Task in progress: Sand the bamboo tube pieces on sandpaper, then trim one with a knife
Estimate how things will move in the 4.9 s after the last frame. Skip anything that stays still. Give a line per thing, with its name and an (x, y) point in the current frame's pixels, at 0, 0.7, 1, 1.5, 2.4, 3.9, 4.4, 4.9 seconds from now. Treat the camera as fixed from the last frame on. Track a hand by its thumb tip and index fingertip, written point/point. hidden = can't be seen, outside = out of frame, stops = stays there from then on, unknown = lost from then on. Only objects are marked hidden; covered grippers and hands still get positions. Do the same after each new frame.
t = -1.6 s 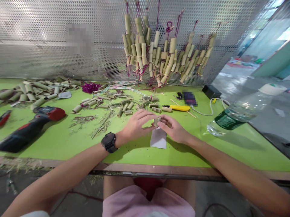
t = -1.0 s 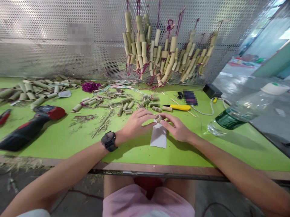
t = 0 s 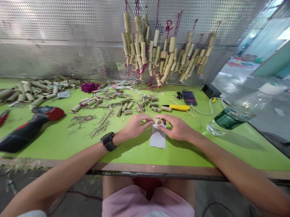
left hand: (155, 122)/(154, 124) (158, 142)/(156, 127) stops
right hand: (157, 127)/(154, 119) (158, 128)/(159, 125) (158, 126)/(155, 122) (159, 123)/(158, 122) (159, 124)/(161, 127) (158, 126)/(160, 128) stops

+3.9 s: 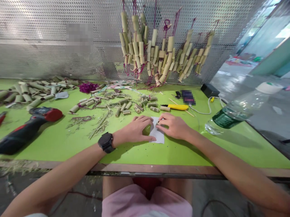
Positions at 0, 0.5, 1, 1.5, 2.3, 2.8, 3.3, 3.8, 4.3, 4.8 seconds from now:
short bamboo tube: (159, 122) (161, 122) (160, 122) (159, 123) (161, 114) (156, 118) (156, 116) (155, 118) (154, 118) (154, 120)
left hand: (156, 141)/(152, 128) (156, 140)/(153, 128) (155, 140)/(152, 128) (156, 140)/(153, 128) (156, 137)/(151, 125) (153, 121)/(155, 116) (152, 118)/(153, 114) (157, 125)/(161, 120) (156, 123)/(155, 116) (154, 124)/(158, 117)
right hand: (157, 126)/(159, 128) (157, 125)/(159, 128) (156, 127)/(159, 129) (156, 127)/(158, 129) (161, 115)/(159, 116) (156, 122)/(155, 122) (156, 121)/(154, 123) (158, 121)/(155, 118) (156, 124)/(153, 117) (153, 123)/(153, 116)

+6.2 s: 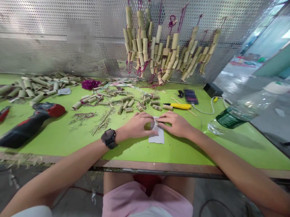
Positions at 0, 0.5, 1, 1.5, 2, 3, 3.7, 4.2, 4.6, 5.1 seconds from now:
short bamboo tube: (158, 121) (161, 122) (163, 122) (164, 121) (164, 121) (161, 124) (162, 121) (161, 124) (158, 128) (163, 120)
left hand: (158, 135)/(154, 125) (159, 135)/(153, 125) (159, 138)/(156, 122) (159, 138)/(155, 122) (159, 138)/(155, 122) (159, 137)/(157, 118) stops
right hand: (158, 124)/(154, 121) (158, 124)/(157, 122) (159, 125)/(158, 123) (160, 124)/(159, 122) (160, 122)/(162, 121) (157, 126)/(161, 125) stops

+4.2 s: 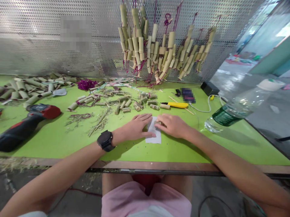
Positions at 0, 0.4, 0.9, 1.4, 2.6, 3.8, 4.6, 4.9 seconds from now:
short bamboo tube: (158, 124) (156, 127) (160, 119) (157, 125) (158, 124) (159, 126) (160, 123) (165, 115)
right hand: (155, 124)/(159, 124) (154, 125)/(158, 125) (155, 124)/(158, 124) (155, 124)/(158, 124) (156, 124)/(159, 124) (156, 123)/(160, 124) (157, 120)/(162, 122) (160, 117)/(165, 118)

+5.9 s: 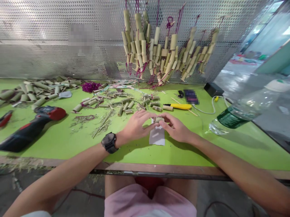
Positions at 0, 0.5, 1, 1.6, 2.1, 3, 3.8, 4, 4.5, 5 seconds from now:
short bamboo tube: (159, 120) (159, 118) (159, 119) (160, 119) (158, 121) (155, 119) (156, 119) (154, 118) (152, 118) (147, 116)
left hand: (158, 124)/(158, 118) (156, 122)/(159, 116) (156, 122)/(157, 118) (156, 122)/(157, 116) (157, 125)/(159, 117) (157, 119)/(157, 116) (158, 121)/(158, 114) (158, 123)/(158, 115) (157, 122)/(155, 116) (153, 119)/(149, 120)
right hand: (158, 121)/(156, 119) (158, 122)/(156, 116) (159, 121)/(153, 117) (160, 122)/(156, 116) (159, 124)/(154, 117) (156, 127)/(155, 115) (157, 126)/(155, 116) (159, 120)/(159, 111) (170, 111)/(170, 109) (176, 106)/(174, 105)

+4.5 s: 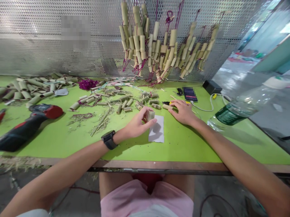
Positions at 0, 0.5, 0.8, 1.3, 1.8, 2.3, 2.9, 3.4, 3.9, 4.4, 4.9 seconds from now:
short bamboo tube: (151, 115) (146, 114) (144, 115) (145, 116) (145, 120) (145, 120) hidden hidden hidden (147, 122) (148, 124)
short bamboo tube: (166, 107) (166, 107) (166, 107) (171, 107) (157, 114) (156, 116) (155, 115) (154, 117) (155, 113) (173, 105) hidden
yellow utility knife: (177, 103) (177, 103) (176, 103) (175, 106) (167, 115) (167, 115) (168, 113) (168, 115) (169, 111) (182, 98) (179, 100)
left hand: (156, 119)/(154, 113) (152, 116)/(148, 118) (151, 114)/(145, 123) (154, 115)/(144, 118) (159, 121)/(157, 116) (157, 118)/(153, 120) (156, 121)/(153, 119) (152, 120)/(151, 117) (157, 118)/(151, 115) (155, 124)/(150, 116) (155, 128)/(155, 119)
right hand: (169, 109)/(169, 107) (175, 104)/(173, 103) (175, 104)/(176, 103) (165, 107)/(169, 109) (156, 122)/(157, 125) (155, 122)/(161, 128) (157, 119)/(158, 117) (156, 124)/(156, 118) (161, 114)/(158, 111) (173, 100)/(175, 103) (172, 100)/(179, 107)

